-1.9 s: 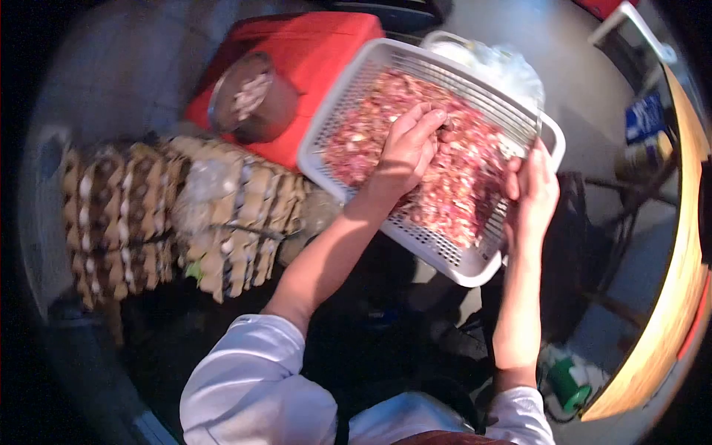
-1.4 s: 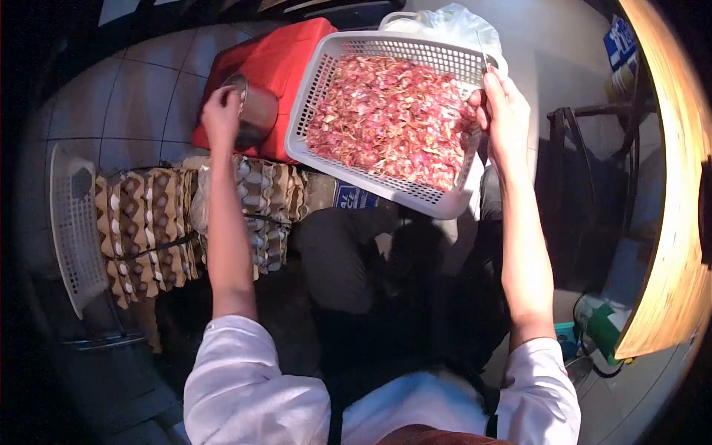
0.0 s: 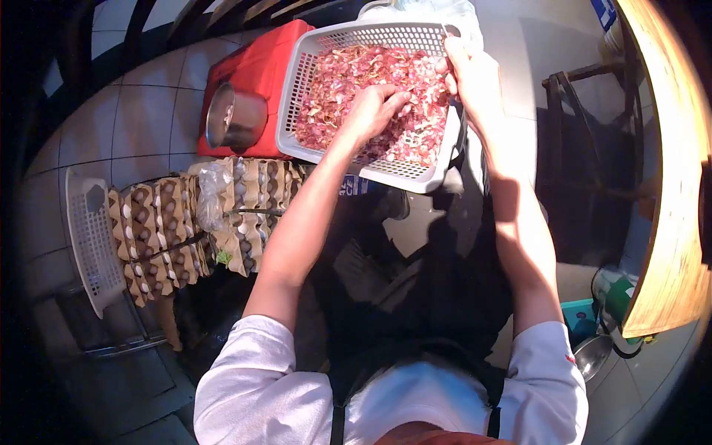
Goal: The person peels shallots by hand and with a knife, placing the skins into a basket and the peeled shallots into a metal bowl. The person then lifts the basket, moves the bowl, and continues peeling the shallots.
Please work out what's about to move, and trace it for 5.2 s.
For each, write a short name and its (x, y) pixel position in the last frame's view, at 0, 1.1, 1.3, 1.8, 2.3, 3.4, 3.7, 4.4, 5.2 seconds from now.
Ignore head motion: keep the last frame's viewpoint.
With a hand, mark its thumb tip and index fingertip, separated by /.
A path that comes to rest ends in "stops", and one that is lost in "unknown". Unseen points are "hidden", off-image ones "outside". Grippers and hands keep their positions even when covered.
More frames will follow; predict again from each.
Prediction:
small knife: (446, 32) (367, 55) (351, 65) (377, 54) (360, 66) (369, 55) (373, 54) (363, 67) (375, 67)
small shallot: (405, 101) (368, 68) (354, 70) (360, 67) (361, 69) (372, 69) (373, 70) (362, 71) (374, 73)
left hand: (405, 101)/(401, 104) (369, 70)/(374, 60) (359, 71)/(363, 63) (357, 71)/(358, 65) (361, 72)/(361, 68) (365, 71)/(371, 63) (363, 73)/(371, 62) (362, 71)/(368, 64) (373, 75)/(383, 67)
right hand: (449, 46)/(438, 58) (383, 68)/(386, 49) (364, 76)/(366, 54) (381, 71)/(379, 62) (371, 78)/(372, 61) (381, 62)/(378, 66) (386, 62)/(381, 66) (376, 82)/(376, 63) (382, 76)/(383, 66)

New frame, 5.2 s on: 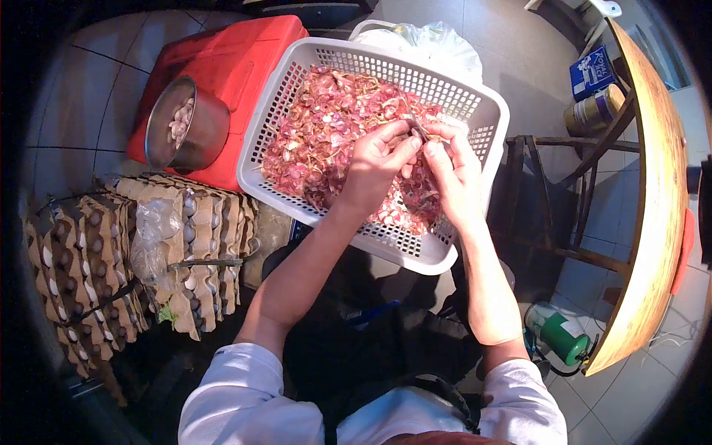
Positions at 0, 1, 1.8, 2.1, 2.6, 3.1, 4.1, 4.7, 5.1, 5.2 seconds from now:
left hand: (416, 141)/(423, 130) (412, 136)/(416, 129) (410, 136)/(413, 128) (412, 137)/(416, 128) (406, 136)/(411, 127) (408, 135)/(415, 124) (404, 133)/(412, 124) (403, 134)/(411, 124) (408, 138)/(411, 129) (409, 136)/(413, 127)

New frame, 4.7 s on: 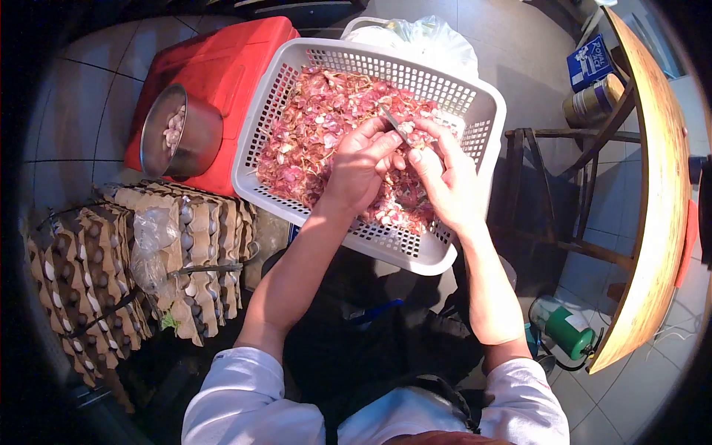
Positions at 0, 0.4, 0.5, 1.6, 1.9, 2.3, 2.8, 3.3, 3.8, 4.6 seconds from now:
small knife: (398, 130) (413, 125) (420, 128) (398, 131) (407, 128) (414, 132) (406, 134) (419, 129) (409, 129) (416, 127)
small shallot: (396, 132) (409, 134) (410, 132) (399, 135) (405, 137) (408, 137) (402, 135) (413, 138) (406, 135) (403, 130)

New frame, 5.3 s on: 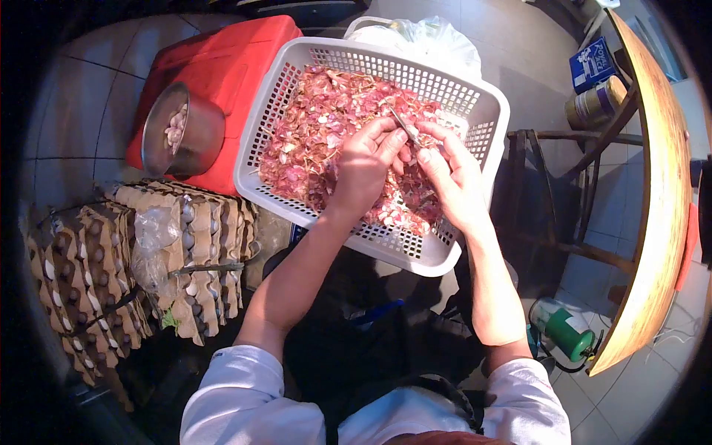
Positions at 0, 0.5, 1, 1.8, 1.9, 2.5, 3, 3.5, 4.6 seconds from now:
small knife: (407, 130) (407, 129) (445, 128) (492, 241) (494, 238) (498, 161) (515, 161) (513, 156) (506, 139)
small shallot: (403, 132) (405, 136) (374, 150) hidden hidden hidden hidden hidden hidden
left hand: (404, 133)/(408, 130) (407, 138)/(404, 132) (373, 154)/(372, 148) (242, 239)/(243, 211) (273, 261)/(278, 233) (363, 202)/(372, 183) (384, 218)/(374, 186) (407, 219)/(402, 192) (381, 183)/(377, 168)
right hand: (422, 152)/(421, 128) (421, 150)/(421, 128) (444, 146)/(443, 120) (488, 267)/(488, 240) (489, 264)/(487, 238) (495, 193)/(492, 165) (515, 183)/(511, 167) (512, 178)/(511, 161) (506, 164)/(504, 149)

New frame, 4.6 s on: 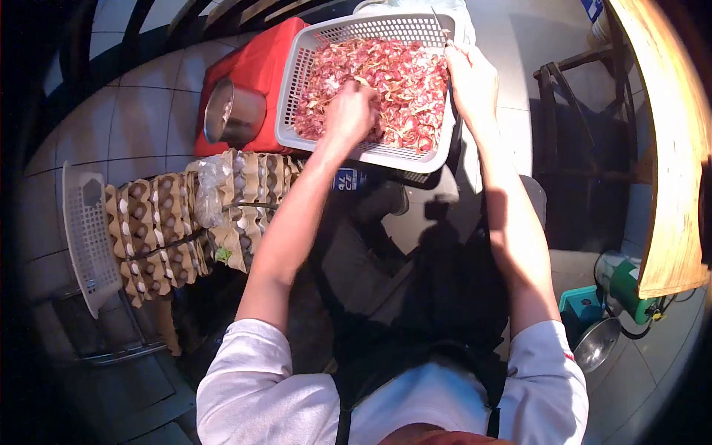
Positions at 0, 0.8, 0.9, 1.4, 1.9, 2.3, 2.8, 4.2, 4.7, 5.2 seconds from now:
small knife: (444, 33) (444, 33) (445, 34) (440, 32) (407, 19) (404, 20) (401, 26) (359, 49) (374, 44) (378, 41)
purple shallot: hidden hidden hidden hidden hidden hidden (387, 53) (363, 54) (370, 51) (371, 50)
left hand: (375, 107)/(371, 98) (390, 119)/(387, 106) (423, 143)/(424, 126) (419, 93)/(417, 94) (407, 83)/(411, 74) (403, 78)/(398, 83) (383, 57)/(388, 45) (360, 55)/(364, 48) (364, 54)/(370, 44) (363, 56)/(370, 43)
right hand: (449, 51)/(453, 45) (451, 48)/(453, 42) (451, 47)/(453, 40) (445, 48)/(449, 46) (410, 31)/(416, 26) (407, 27)/(407, 24) (404, 39)/(408, 32) (370, 58)/(374, 43) (380, 45)/(378, 46) (382, 40)/(379, 43)

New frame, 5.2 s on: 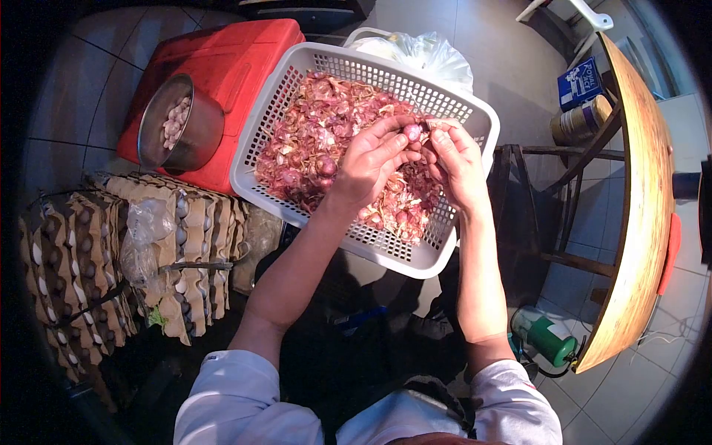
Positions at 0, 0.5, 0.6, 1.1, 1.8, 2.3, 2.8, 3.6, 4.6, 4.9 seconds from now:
small knife: (428, 127) (418, 123) (408, 126) (403, 125) (431, 121) (404, 125) (416, 130) (417, 126) (405, 124) (410, 124)
left hand: (401, 136)/(412, 120) (397, 133)/(402, 116) (398, 133)/(401, 115) (399, 136)/(401, 117) (399, 135)/(404, 116) (397, 134)/(402, 122) (403, 138)/(406, 125) (395, 127)/(398, 110) (397, 126)/(406, 118) (394, 127)/(407, 120)
right hand: (436, 131)/(425, 128) (427, 135)/(423, 119) (419, 141)/(418, 122) (416, 145)/(416, 124) (434, 133)/(431, 119) (415, 146)/(416, 123) (425, 142)/(421, 121) (423, 141)/(424, 117) (418, 147)/(420, 122) (423, 142)/(419, 123)

